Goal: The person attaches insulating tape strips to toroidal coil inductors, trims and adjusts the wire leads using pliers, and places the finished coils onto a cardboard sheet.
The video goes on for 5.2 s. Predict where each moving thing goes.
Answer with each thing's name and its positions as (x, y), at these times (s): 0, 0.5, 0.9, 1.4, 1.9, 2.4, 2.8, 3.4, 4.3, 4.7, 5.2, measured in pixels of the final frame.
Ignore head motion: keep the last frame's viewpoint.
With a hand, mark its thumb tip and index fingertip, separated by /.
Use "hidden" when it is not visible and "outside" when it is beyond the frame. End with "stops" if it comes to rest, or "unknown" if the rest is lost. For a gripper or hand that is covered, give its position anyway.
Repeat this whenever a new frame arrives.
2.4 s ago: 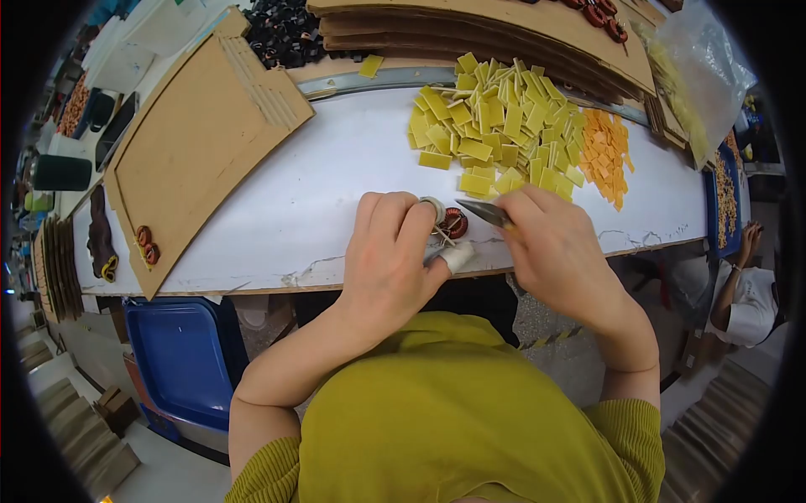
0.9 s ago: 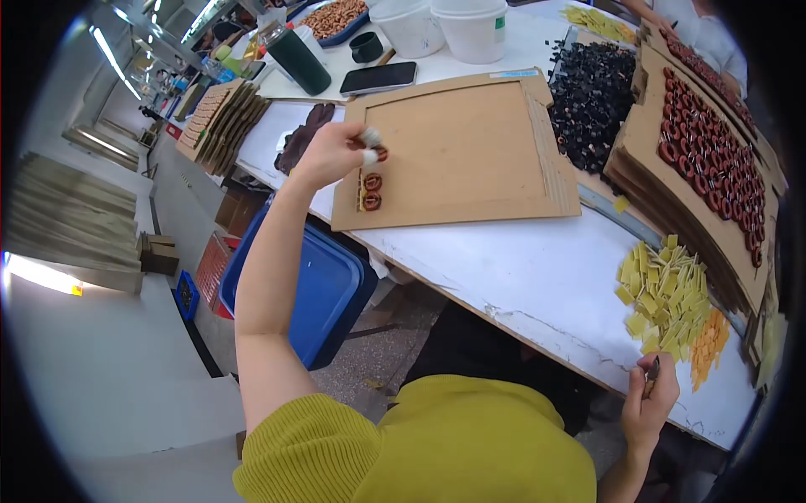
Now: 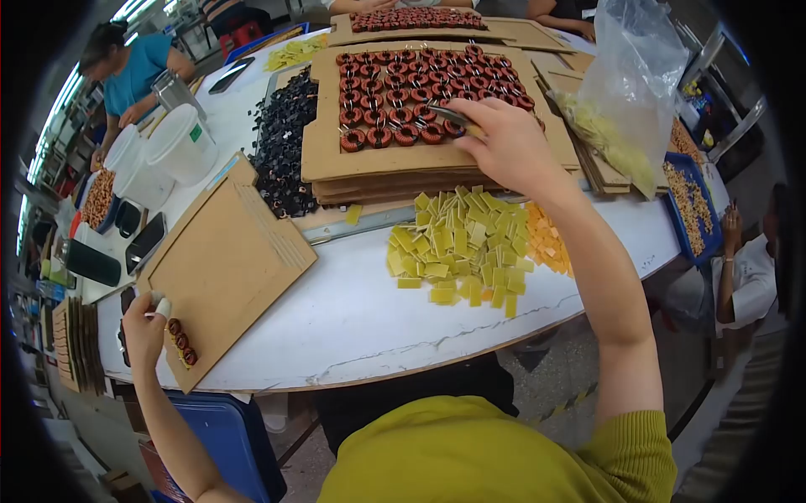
needle-nose pliers: (463, 121) (509, 113) (540, 283) (527, 328) (529, 336) (505, 316) (504, 326) (485, 358) (529, 319) (515, 325) (521, 325)
copper toroidal coil with blue tape: (453, 127) (483, 126) (493, 299) (475, 340) (473, 350) (458, 352) (461, 358) (461, 356) (472, 352) (469, 349) (471, 340)
yellow rectangular insulating plate: hidden hidden hidden (443, 342) (431, 350) (435, 354) (436, 364) (437, 364) (443, 360) (434, 361) (417, 340)
left hand: (162, 305)/(157, 297) (399, 320)/(415, 307) (425, 308)/(444, 292) (431, 367)/(432, 314) (439, 382)/(417, 326) (454, 381)/(432, 331) (455, 382)/(442, 341) (463, 382)/(445, 345) (465, 377)/(452, 339) (454, 373)/(443, 344) (435, 356)/(430, 314)
right hand: (462, 140)/(458, 110) (494, 126)/(495, 111) (498, 311)/(494, 274) (481, 352)/(474, 319) (473, 366)/(472, 328) (466, 358)/(471, 325) (469, 369)/(477, 345) (498, 347)/(491, 337) (491, 349)/(488, 306) (473, 358)/(466, 321) (469, 354)/(471, 318)

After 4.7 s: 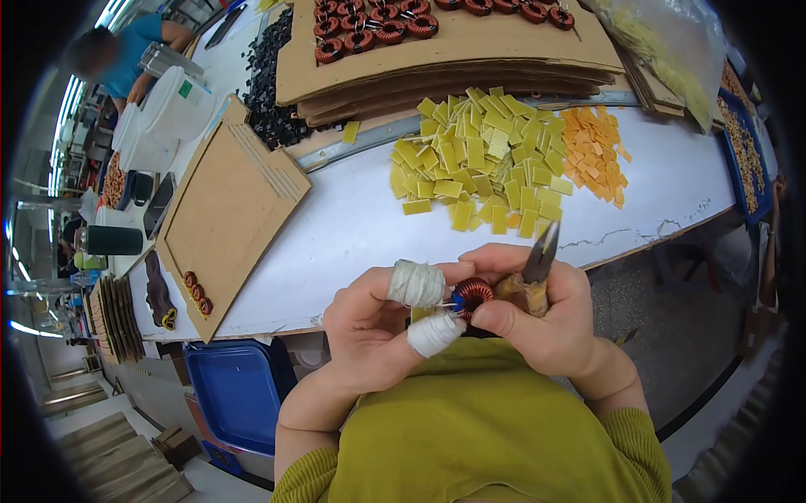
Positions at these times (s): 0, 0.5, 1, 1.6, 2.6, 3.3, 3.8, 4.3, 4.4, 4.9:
needle-nose pliers: (536, 270) (547, 269) (553, 297) (557, 335) (555, 338) (526, 370) (519, 378) (522, 367) (532, 367) (527, 354)
copper toroidal coil with blue tape: (472, 298) (477, 285) (483, 302) (496, 322) (493, 322) (475, 322) (471, 321) (474, 315) (481, 318) (487, 323)
yellow rectangular insulating plate: (423, 313) (405, 282) (435, 297) (445, 320) (451, 327) (446, 322) (442, 318) (440, 315) (443, 319) (449, 319)
left hand: (451, 329)/(434, 290) (429, 304)/(423, 248) (439, 340)/(426, 255) (441, 349)/(432, 291) (449, 335)/(453, 309) (459, 343)/(434, 310) (456, 345)/(428, 318) (448, 348)/(401, 302) (457, 357)/(401, 304) (457, 355)/(414, 305)
right hand: (475, 313)/(469, 259) (474, 305)/(479, 255) (475, 320)/(487, 285) (487, 334)/(498, 306) (483, 334)/(496, 305) (472, 329)/(486, 301) (472, 325)/(484, 301) (479, 325)/(486, 295) (482, 327)/(491, 292) (478, 322)/(492, 302)

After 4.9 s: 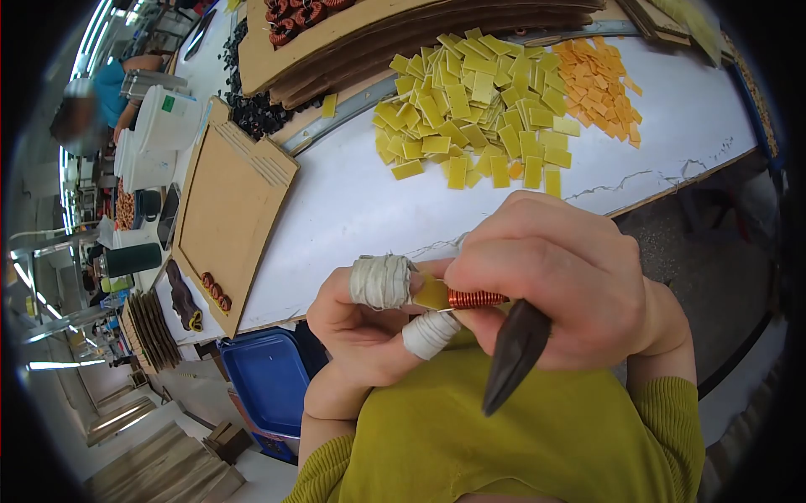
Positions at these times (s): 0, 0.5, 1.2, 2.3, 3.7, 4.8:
needle-nose pliers: (521, 334) (507, 329) (515, 285) (512, 205) (515, 255) (503, 258)
copper toroidal coil with blue tape: (474, 297) (456, 292) (456, 271) (462, 254) (482, 274) (486, 284)
yellow rectangular insulating plate: (431, 294) (412, 291) (413, 282) (435, 284) (457, 287) (465, 289)
left hand: (446, 334)/(386, 282) (443, 320)/(395, 275) (442, 304)/(411, 275) (471, 310)/(423, 231) (471, 308)/(461, 231) (469, 331)/(473, 268)
right hand: (465, 296)/(466, 274) (446, 291)/(452, 265) (448, 282)/(451, 243) (454, 257)/(448, 240) (471, 286)/(486, 275) (472, 304)/(478, 282)

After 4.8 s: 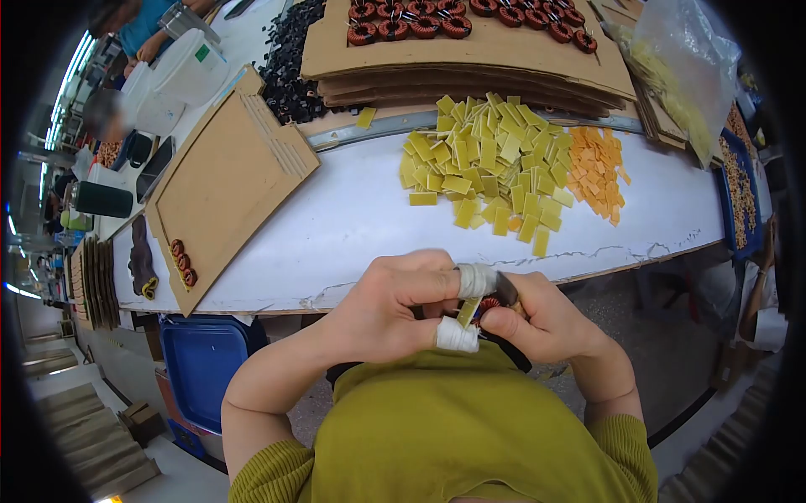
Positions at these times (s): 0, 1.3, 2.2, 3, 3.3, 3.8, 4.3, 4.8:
needle-nose pliers: (506, 290) (491, 303) (490, 290) (497, 296) (496, 289) (490, 295) (497, 247) (549, 282)
copper toroidal coil with blue tape: (487, 309) (439, 315) (449, 302) (443, 292) (439, 285) (448, 289) (453, 289) (482, 286)
yellow rectangular insulating plate: (469, 311) (464, 316) (463, 302) (457, 291) (453, 284) (464, 286) (434, 285) (458, 297)
left hand: (465, 348)/(478, 294) (475, 336)/(476, 280) (469, 319)/(474, 269) (466, 328)/(470, 262) (464, 323)/(467, 257) (471, 328)/(475, 256) (432, 336)/(448, 227) (461, 301)/(452, 261)
right hand: (478, 323)/(477, 308) (510, 298)/(510, 285) (497, 308)/(510, 289) (518, 298)/(518, 291) (509, 295)/(508, 279) (512, 282)/(510, 266) (468, 285)/(441, 258) (483, 294)/(483, 258)

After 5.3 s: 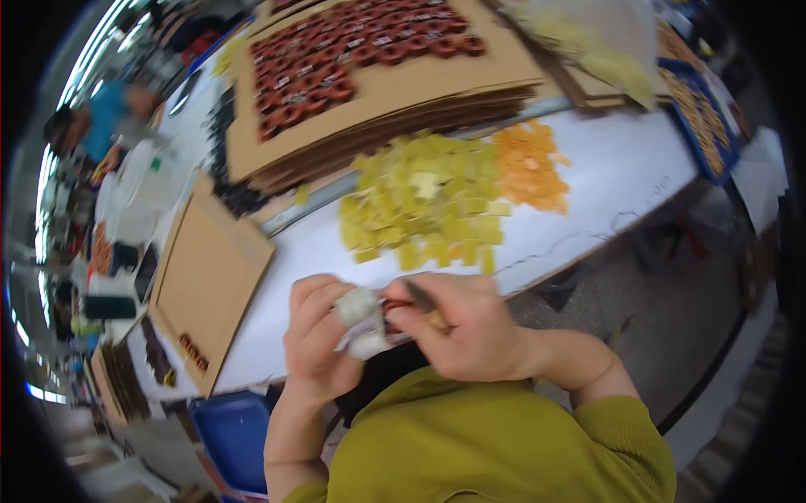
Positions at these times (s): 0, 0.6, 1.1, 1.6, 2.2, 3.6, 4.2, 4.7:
needle-nose pliers: (426, 304) (556, 211) (556, 191) (467, 276) (462, 351) (380, 290) (409, 304) (411, 303)
copper toroidal coil with blue tape: (395, 314) (418, 306) (413, 308) (399, 316) (386, 326) (382, 302) stops
yellow rectangular insulating plate: (396, 322) (396, 304) (408, 303) (410, 313) (402, 320) (392, 300) hidden hidden
small orange insulating strip: hidden hidden hidden (414, 303) (395, 333) hidden hidden hidden
left hand: (383, 329)/(368, 301) (412, 317)/(399, 279) (408, 326)/(404, 283) (394, 347)/(366, 289) (386, 362)/(353, 298) (389, 321)/(358, 295) (383, 332)/(366, 319) (385, 329)/(375, 321)
right hand: (397, 312)/(390, 293) (566, 219)/(553, 196) (553, 204)/(558, 189) (417, 295)/(413, 287) (401, 338)/(394, 331) (381, 308)/(374, 287) (416, 317)/(437, 308) (430, 311)/(438, 303)

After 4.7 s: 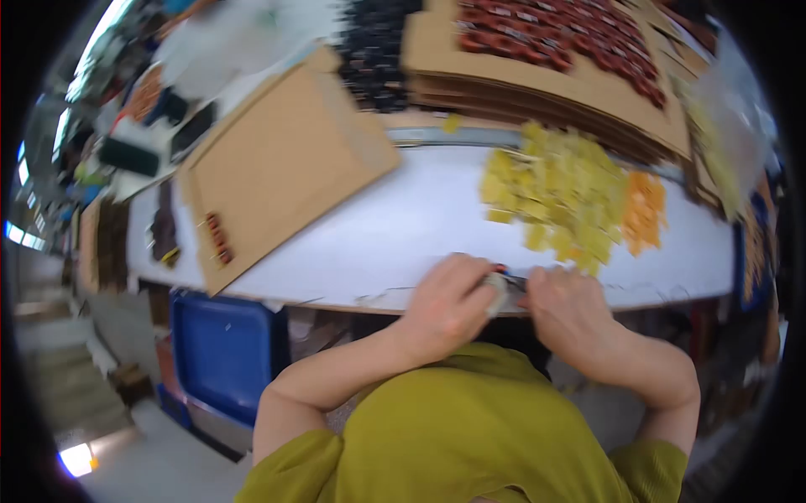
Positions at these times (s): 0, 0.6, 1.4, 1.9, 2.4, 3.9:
needle-nose pliers: (519, 283) (558, 281) (588, 291) (574, 291) (574, 287) (583, 284)
copper toroidal coil with blue tape: (499, 273) (215, 178) (206, 206) stops
dark green cup: (171, 107) (171, 107) (171, 107) (165, 108) (116, 169) (207, 408)
left hand: (488, 299)/(492, 288) (221, 191)/(218, 179) (161, 125)/(153, 128) (160, 124)/(158, 121) (137, 211)/(121, 173) (235, 379)/(240, 353)
right hand: (533, 298)/(545, 294) (542, 290)/(559, 283) (570, 283)/(575, 272) (559, 281)/(570, 268) (562, 278)/(567, 264) (566, 283)/(576, 268)

